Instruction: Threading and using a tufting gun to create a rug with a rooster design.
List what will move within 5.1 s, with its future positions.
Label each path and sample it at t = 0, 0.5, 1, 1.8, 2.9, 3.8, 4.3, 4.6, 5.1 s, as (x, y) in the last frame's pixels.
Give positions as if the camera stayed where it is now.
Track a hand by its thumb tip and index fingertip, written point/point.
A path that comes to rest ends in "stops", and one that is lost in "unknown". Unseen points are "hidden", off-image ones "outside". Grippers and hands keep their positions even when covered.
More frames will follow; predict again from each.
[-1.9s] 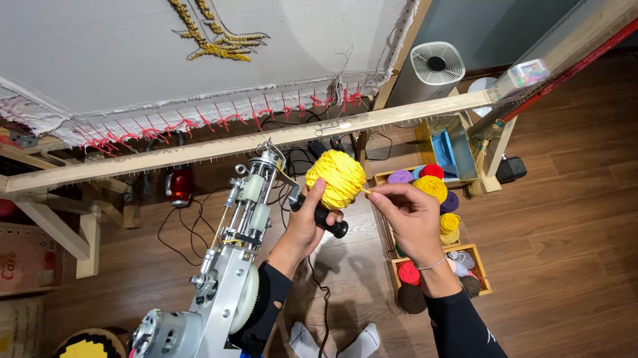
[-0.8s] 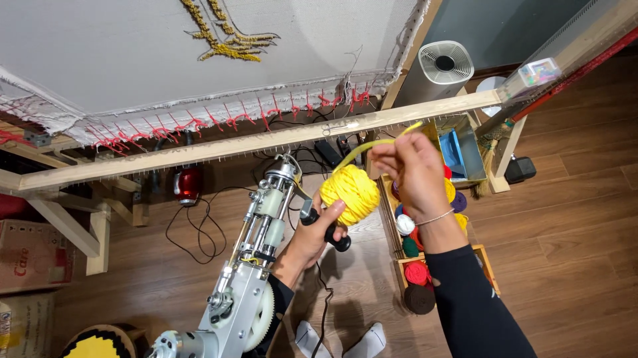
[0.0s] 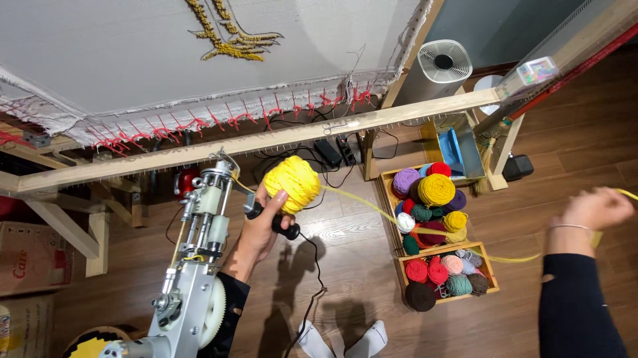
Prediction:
silver tufting gun with blue handle: (194, 273) (239, 281) (228, 284) (195, 287) (215, 251) (294, 187) (229, 186) (153, 204) (129, 187)
bright yellow yarn ball: (292, 184) (335, 194) (359, 204) (386, 262) stops
left hand: (283, 192)/(289, 178) (330, 204)/(328, 185) (307, 210)/(292, 185) (281, 202)/(294, 196) (252, 155)/(259, 172) (340, 92)/(331, 71) (288, 77)/(299, 82) (196, 88)/(209, 88) (183, 89)/(193, 92)
right hand: (609, 195)/(611, 192) (352, 174)/(349, 176) (374, 183)/(377, 183) (421, 105)/(421, 111) (347, 22)/(333, 12) (356, 37)/(350, 47) (320, 33)/(318, 43) (194, 44)/(196, 47) (144, 42)/(168, 59)

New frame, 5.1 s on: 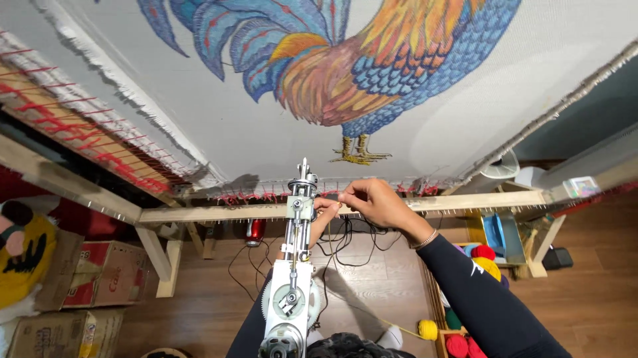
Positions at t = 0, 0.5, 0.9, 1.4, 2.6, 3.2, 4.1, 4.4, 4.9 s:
silver tufting gun with blue handle: (292, 273) (333, 262) (365, 271) (379, 279) (384, 292) (384, 285) (384, 278) (393, 284) (404, 287)
wire yarn threader with tassel: hidden hidden (427, 172) (428, 169) (379, 206) (400, 221) (413, 220) (407, 187) (379, 195)
left hand: (335, 207)/(338, 207) (366, 199)/(369, 197) (366, 206)/(366, 204) (380, 207)/(378, 204) (380, 209)/(375, 206) (373, 210)/(361, 213) (348, 210)/(356, 212) (368, 207)/(373, 201) (395, 215)/(392, 203)
right hand: (340, 196)/(347, 202) (374, 180)/(385, 196) (428, 168)/(434, 161) (432, 156)/(437, 157) (389, 201)/(380, 200) (409, 217)/(402, 213) (414, 224)/(412, 217) (391, 159)/(389, 160) (376, 174)/(373, 178)

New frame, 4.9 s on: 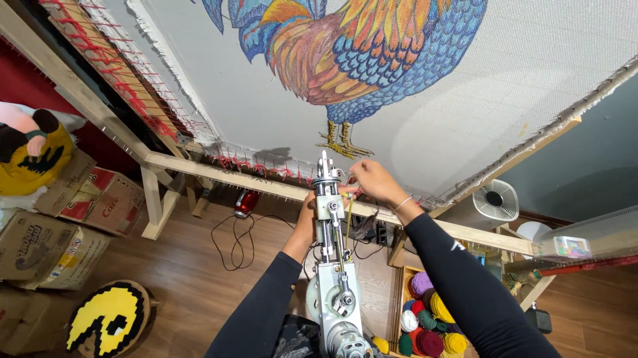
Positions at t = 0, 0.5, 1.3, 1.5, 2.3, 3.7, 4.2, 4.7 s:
wire yarn threader with tassel: (353, 189) (336, 167) (336, 162) (337, 162) (332, 157) (335, 171) (327, 174) (324, 173)
left hand: (349, 201)/(352, 191) (341, 198)/(343, 199) (349, 202)/(346, 201) (341, 194)/(344, 202) (340, 194)/(351, 197) (337, 195)/(346, 185) (344, 202)/(343, 192) (335, 194)/(345, 189)
right hand: (354, 167)/(352, 171) (337, 165)/(328, 157) (338, 163)/(330, 166) (339, 163)/(332, 168) (356, 165)/(332, 153) (362, 180)/(359, 170) (358, 191)/(354, 185) (363, 180)/(360, 174)

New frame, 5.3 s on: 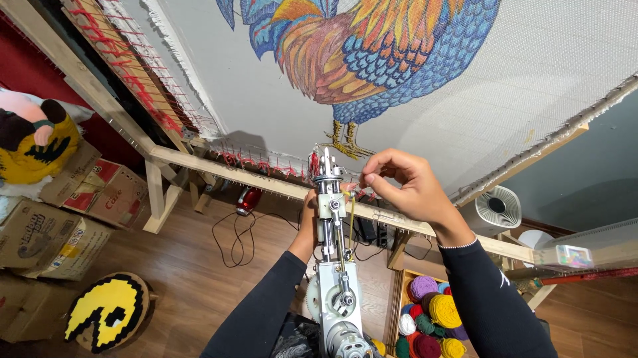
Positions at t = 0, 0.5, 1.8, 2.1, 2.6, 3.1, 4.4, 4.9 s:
wire yarn threader with tassel: (333, 169) (330, 168) (330, 160) (332, 152) (343, 160) (418, 195) (383, 220) (377, 208)
left hand: (345, 197)/(348, 190) (339, 191)/(343, 189) (334, 190)/(340, 200) (344, 192)/(353, 195) (350, 195)/(353, 197) (353, 198)/(357, 186) (358, 200)/(359, 195) (361, 202)/(360, 197)
right hand: (370, 179)/(368, 174) (364, 179)/(363, 173) (339, 165)/(330, 149) (346, 160)/(328, 142) (348, 162)/(342, 161) (419, 189)/(419, 187) (379, 199)/(376, 205) (384, 177)/(381, 181)

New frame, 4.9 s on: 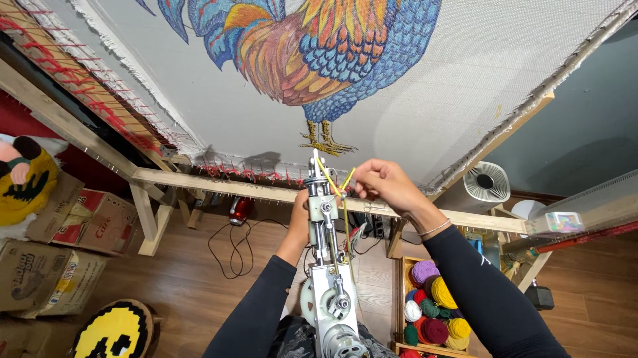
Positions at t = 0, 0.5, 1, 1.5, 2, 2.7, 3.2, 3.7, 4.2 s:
silver tufting gun with blue handle: (331, 271) (321, 269) (304, 265) (297, 263) (325, 236) (331, 191) (335, 187) (337, 179) (324, 144)
wire yarn threader with tassel: (359, 204) (404, 181) (437, 156) (446, 143) (446, 151) (446, 151) (446, 151) (446, 151) hidden
left hand: (339, 201)/(338, 196) (335, 195)/(323, 203) (321, 195)/(312, 198) (310, 191)/(301, 206) (295, 179)/(292, 177) (264, 151)/(259, 163) (266, 151)/(262, 162) (270, 150)/(265, 161) (263, 144)/(259, 153)
right hand: (359, 173)/(356, 177) (406, 152)/(398, 148) (471, 125)/(468, 125) (467, 120)/(476, 119) (322, 191)/(312, 185) (528, 165)/(517, 169) (539, 166)/(529, 171) (500, 173)/(490, 174) (367, 207)/(355, 182)

